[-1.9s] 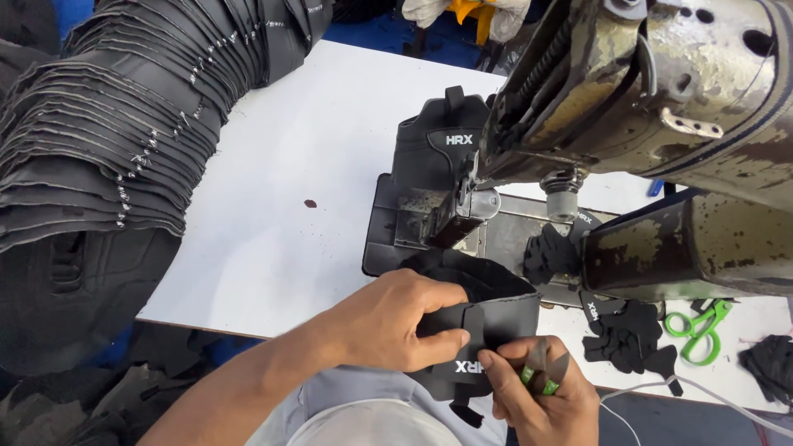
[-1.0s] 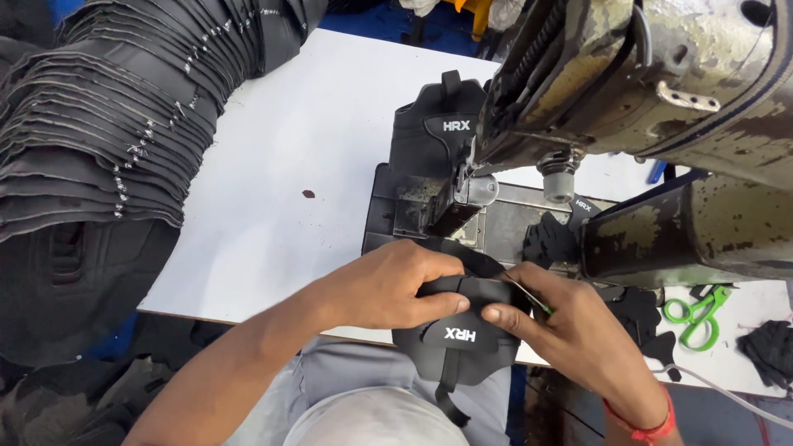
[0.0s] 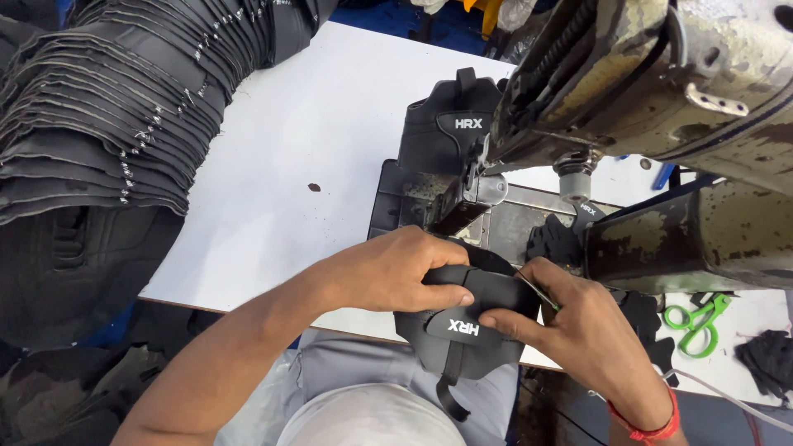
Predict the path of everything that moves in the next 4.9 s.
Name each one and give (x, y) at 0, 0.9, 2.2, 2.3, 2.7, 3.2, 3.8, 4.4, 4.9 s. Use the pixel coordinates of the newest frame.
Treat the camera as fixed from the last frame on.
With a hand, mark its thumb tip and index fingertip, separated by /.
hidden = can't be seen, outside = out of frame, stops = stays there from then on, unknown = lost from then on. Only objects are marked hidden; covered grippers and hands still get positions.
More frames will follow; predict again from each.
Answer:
black HRX shoe upper: (466, 318) (466, 317) (471, 180) (469, 175) (471, 174) (481, 157) (473, 149) (474, 159) (480, 153)
green-handled thread snips: (540, 294) (537, 291) (542, 190) (541, 187) (539, 190) (536, 193) (534, 196) (534, 195) (525, 202)
left hand: (465, 302)/(448, 292) (463, 302)/(446, 291) (464, 195)/(465, 199) (465, 193)/(466, 195) (465, 184)/(469, 185) (457, 181)/(465, 176) (449, 159)/(439, 115) (459, 185)/(436, 131) (462, 173)/(461, 116)
right hand: (481, 318)/(519, 280) (481, 320)/(517, 277) (486, 216)/(503, 176) (487, 216)/(504, 180) (488, 211)/(504, 188) (493, 201)/(508, 175) (494, 195)/(495, 184) (505, 205)/(502, 177) (504, 187)/(515, 192)

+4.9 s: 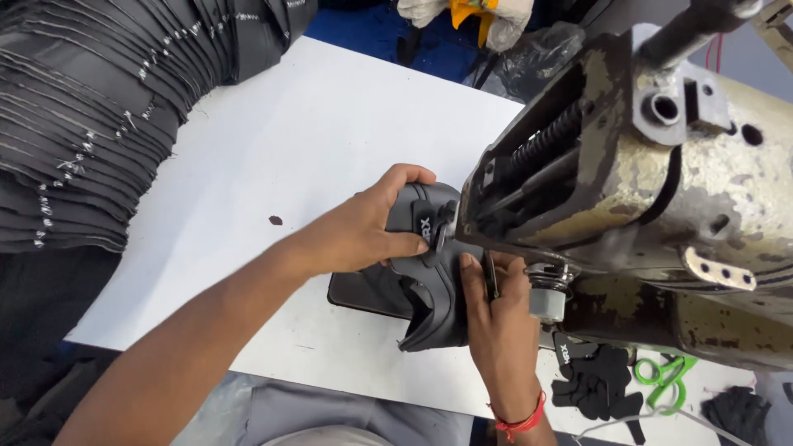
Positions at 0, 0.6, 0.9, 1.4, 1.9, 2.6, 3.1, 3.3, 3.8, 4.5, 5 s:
black HRX shoe upper: (425, 169) (425, 169) (425, 169) (425, 169) (399, 157) (347, 165) (345, 174) (354, 149) (469, 26) hidden hidden
black HRX shoe upper: (431, 263) (416, 236) (412, 224) (415, 220) (405, 262) (352, 357) (352, 357) (352, 357) (414, 301) stops
green-handled thread snips: (492, 275) (499, 286) (503, 292) (504, 285) (510, 313) (520, 355) (520, 337) (519, 331) (519, 319) (495, 284) (501, 274)
left hand: (424, 247)/(428, 180) (418, 232)/(388, 187) (414, 246)/(378, 196) (418, 255)/(380, 202) (378, 213)/(368, 214) (345, 251)/(338, 237) (294, 274)/(291, 266) (269, 241)/(246, 244) (396, 309)/(417, 226) (419, 256)/(409, 246) (407, 260)/(413, 243)
right hand: (470, 259)/(483, 259) (505, 249)/(492, 219) (469, 273)/(479, 254) (484, 265)/(483, 247) (499, 256)/(493, 239) (497, 348)/(533, 331) (363, 262)/(398, 244) (378, 257)/(413, 251) (502, 322)/(494, 304) (450, 291)/(458, 291) (457, 275)/(472, 290)

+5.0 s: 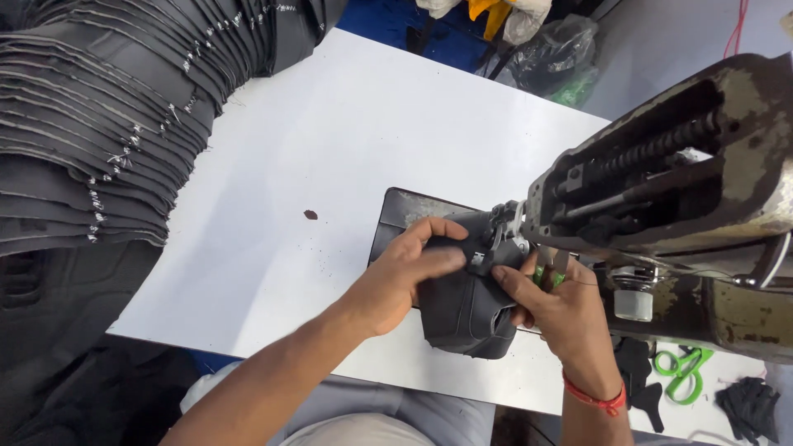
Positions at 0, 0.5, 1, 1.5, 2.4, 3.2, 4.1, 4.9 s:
green-handled thread snips: (549, 270) (546, 269) (542, 264) (542, 265) (567, 278) (560, 275) (569, 277) (569, 275)
left hand: (461, 255)/(461, 237) (471, 259)/(464, 238) (470, 258)/(461, 236) (469, 257)/(465, 237) (478, 265)/(463, 239) (474, 264)/(462, 238) (475, 263)/(462, 235) (477, 254)/(469, 225)
right hand: (503, 270)/(519, 285) (501, 266)/(517, 283) (498, 267)/(516, 285) (499, 272)/(517, 280) (527, 271)/(528, 261) (513, 271)/(514, 269) (532, 269)/(530, 254) (517, 269)/(520, 249)

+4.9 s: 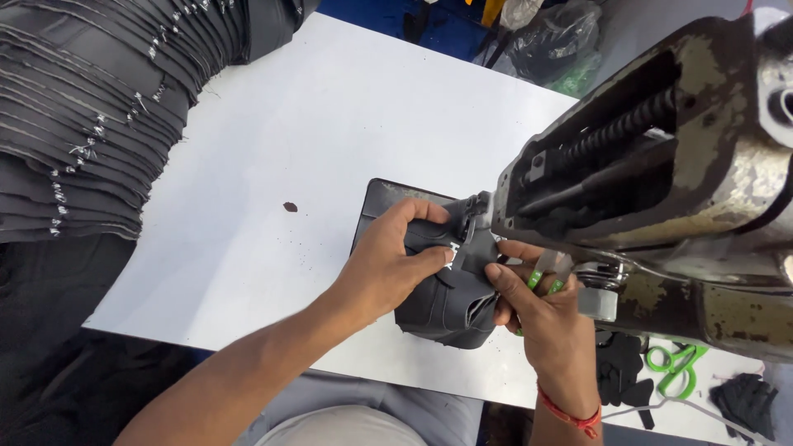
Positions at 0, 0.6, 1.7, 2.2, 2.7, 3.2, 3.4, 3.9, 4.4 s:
black HRX shoe upper: (449, 282) (464, 269) (463, 243) (470, 233) (453, 240) (461, 257) (454, 262) (453, 263) (473, 243)
green-handled thread snips: (548, 275) (555, 280) (480, 336) (492, 322) (501, 331) (480, 339) (486, 327) (491, 329) hidden
left hand: (451, 254)/(444, 225) (452, 235)/(446, 205) (459, 244)/(453, 192) (454, 234)/(444, 179) (432, 235)/(433, 201) (451, 211)/(459, 164) (446, 247)/(455, 198) (441, 274)/(457, 218) (463, 229)/(469, 185)
right hand: (494, 269)/(499, 249) (504, 257)/(507, 262) (463, 317)/(482, 279) (477, 300)/(492, 258) (481, 310)/(497, 270) (485, 305)/(479, 271) (498, 297)/(482, 262) (503, 285)/(488, 262) (518, 258)/(506, 236)

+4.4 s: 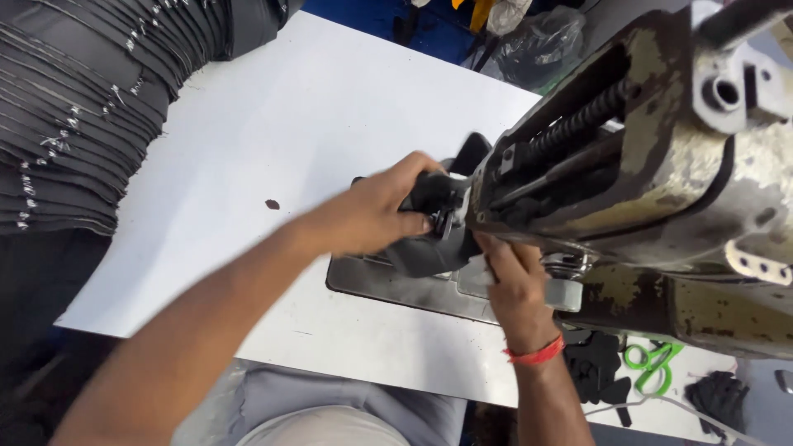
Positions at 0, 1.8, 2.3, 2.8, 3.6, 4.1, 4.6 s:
black HRX shoe upper: (436, 229) (413, 200) stops
black shoe upper: (37, 282) outside (35, 402) (306, 280) outside (423, 423) (413, 416)
green-handled thread snips: hidden hidden (527, 339) (522, 364) (567, 420) (510, 424) (506, 409)
black HRX logo patch: hidden hidden hidden (471, 360) (495, 426) (448, 419) (429, 431)
left hand: (433, 219)/(439, 175) outside outside (339, 356)/(327, 321) (422, 438)/(410, 384) (423, 417)/(433, 385) (423, 416)/(415, 402)
right hand: (488, 248)/(476, 226) (543, 253)/(543, 255) (504, 330)/(508, 319) (486, 354)/(488, 345) (513, 407)/(514, 401) (449, 402)/(491, 354) (443, 408)/(463, 372)

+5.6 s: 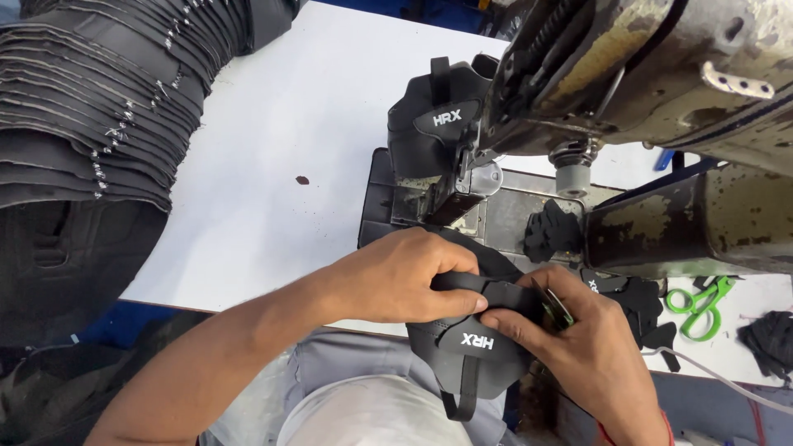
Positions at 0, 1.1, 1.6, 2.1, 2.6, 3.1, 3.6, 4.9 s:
green-handled thread snips: (558, 307) (555, 298) (561, 288) (563, 288) (554, 299) stops
black HRX logo patch: (481, 332) (480, 327) (468, 328) stops
left hand: (476, 308)/(457, 306) (478, 306)/(458, 305) (472, 309)/(469, 295) (471, 301)/(462, 291) (466, 296)/(454, 289) (462, 311)/(445, 297) stops
right hand: (489, 315)/(518, 297) (487, 308)/(520, 293) (517, 293)/(508, 295) (517, 288)/(512, 284) (500, 297)/(514, 280) (478, 321)/(514, 285) (479, 323)/(511, 291) (484, 325)/(517, 284)

